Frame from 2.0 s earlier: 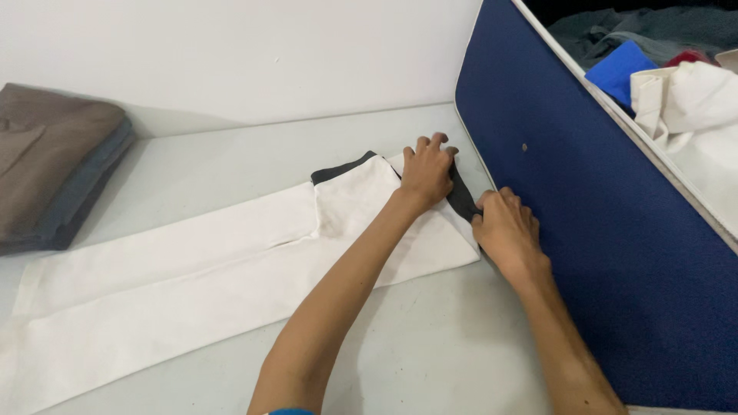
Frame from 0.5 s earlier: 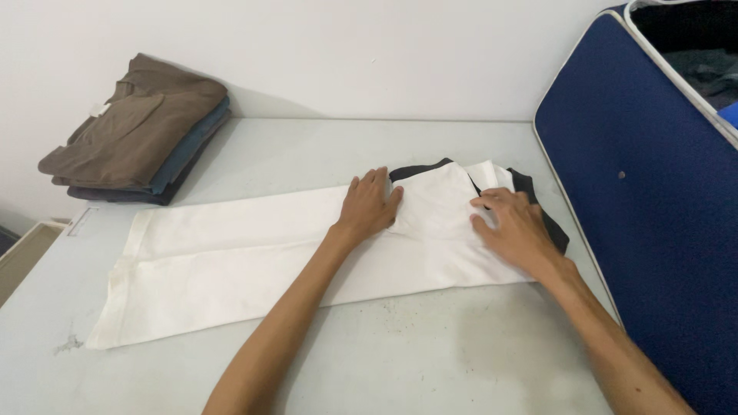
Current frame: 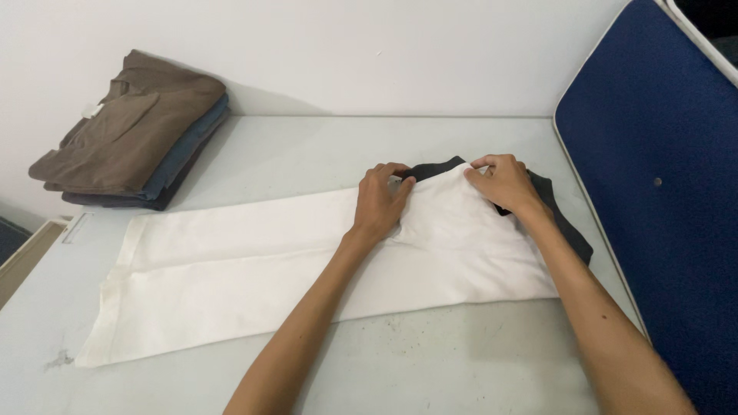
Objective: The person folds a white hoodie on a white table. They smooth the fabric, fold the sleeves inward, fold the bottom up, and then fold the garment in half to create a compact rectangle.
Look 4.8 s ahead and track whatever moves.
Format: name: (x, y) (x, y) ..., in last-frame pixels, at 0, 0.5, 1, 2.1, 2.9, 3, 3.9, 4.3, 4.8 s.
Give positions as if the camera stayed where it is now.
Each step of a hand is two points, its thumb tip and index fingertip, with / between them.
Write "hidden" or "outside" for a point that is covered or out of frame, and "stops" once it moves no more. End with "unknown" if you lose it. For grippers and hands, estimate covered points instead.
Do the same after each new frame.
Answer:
white garment with black trim: (340, 254) (335, 245) (342, 254) (347, 274) (326, 313) (330, 310) (358, 291) (360, 292) (358, 297)
left hand: (411, 180)/(406, 170) (413, 192)/(405, 161) (416, 190)/(411, 183) (431, 198)/(429, 205) (444, 290)/(442, 236) (448, 300)/(451, 242) (455, 298)/(442, 241) (445, 282)/(438, 245) (446, 290)/(432, 237)
right hand: (469, 173)/(476, 169) (463, 178)/(469, 169) (471, 181)/(475, 165) (498, 182)/(490, 182) (516, 262)/(507, 232) (517, 265)/(507, 235) (511, 273)/(512, 224) (521, 260)/(517, 231) (515, 264)/(512, 234)

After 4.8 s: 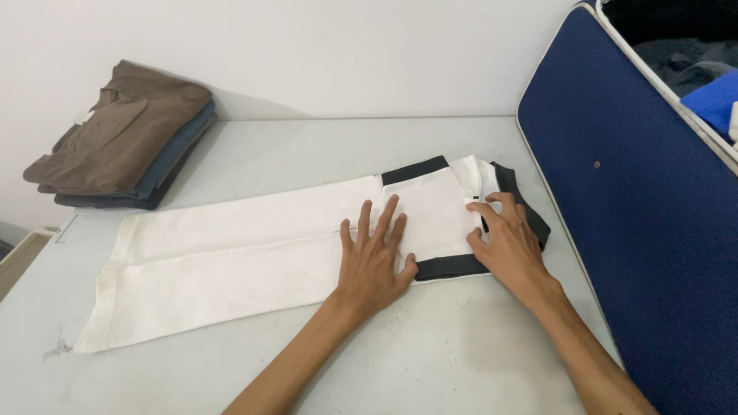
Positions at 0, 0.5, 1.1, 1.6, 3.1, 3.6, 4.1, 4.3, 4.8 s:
white garment with black trim: (318, 239) (312, 229) (312, 229) (312, 229) (312, 229) (312, 229) (312, 229) (312, 229) (308, 216)
left hand: (413, 259)/(400, 214) (414, 260)/(399, 213) (414, 257)/(380, 203) (413, 260)/(402, 213) (468, 228)/(453, 184) (438, 218)/(423, 191) (375, 219)/(367, 189) (283, 226)/(285, 203) (168, 255)/(155, 251)
right hand: (475, 235)/(472, 210) (454, 234)/(451, 208) (446, 238)/(464, 200) (439, 244)/(439, 208) (458, 192)/(462, 171) (480, 179)/(487, 162) (448, 190)/(448, 171) (450, 191)/(450, 172) (454, 190)/(454, 174)

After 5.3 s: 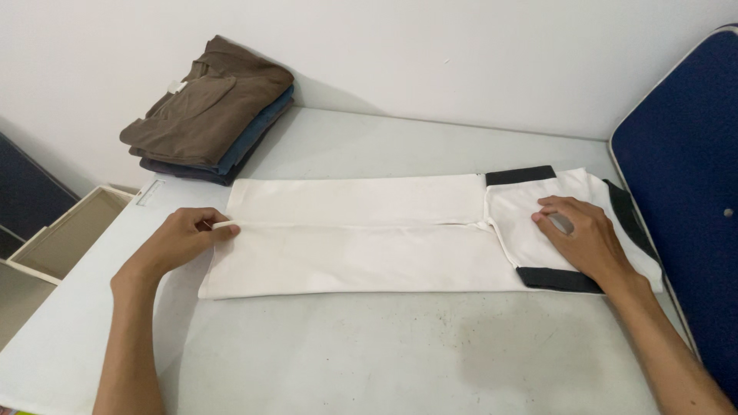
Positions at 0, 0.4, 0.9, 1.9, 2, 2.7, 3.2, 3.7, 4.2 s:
left hand: (238, 230)/(228, 234) (234, 231)/(226, 234) (245, 230)/(247, 209) (290, 210)/(270, 188) (291, 210)/(271, 187) (276, 202)/(262, 193) (249, 235)/(208, 253) (251, 228)/(202, 222) (249, 230)/(221, 239)
right hand: (539, 222)/(543, 216) (548, 214)/(559, 220) (553, 209)/(565, 210) (521, 219)/(530, 192) (516, 224)/(521, 197) (504, 230)/(506, 203) (487, 223)/(489, 204) (360, 236)/(361, 212) (361, 236)/(364, 211)

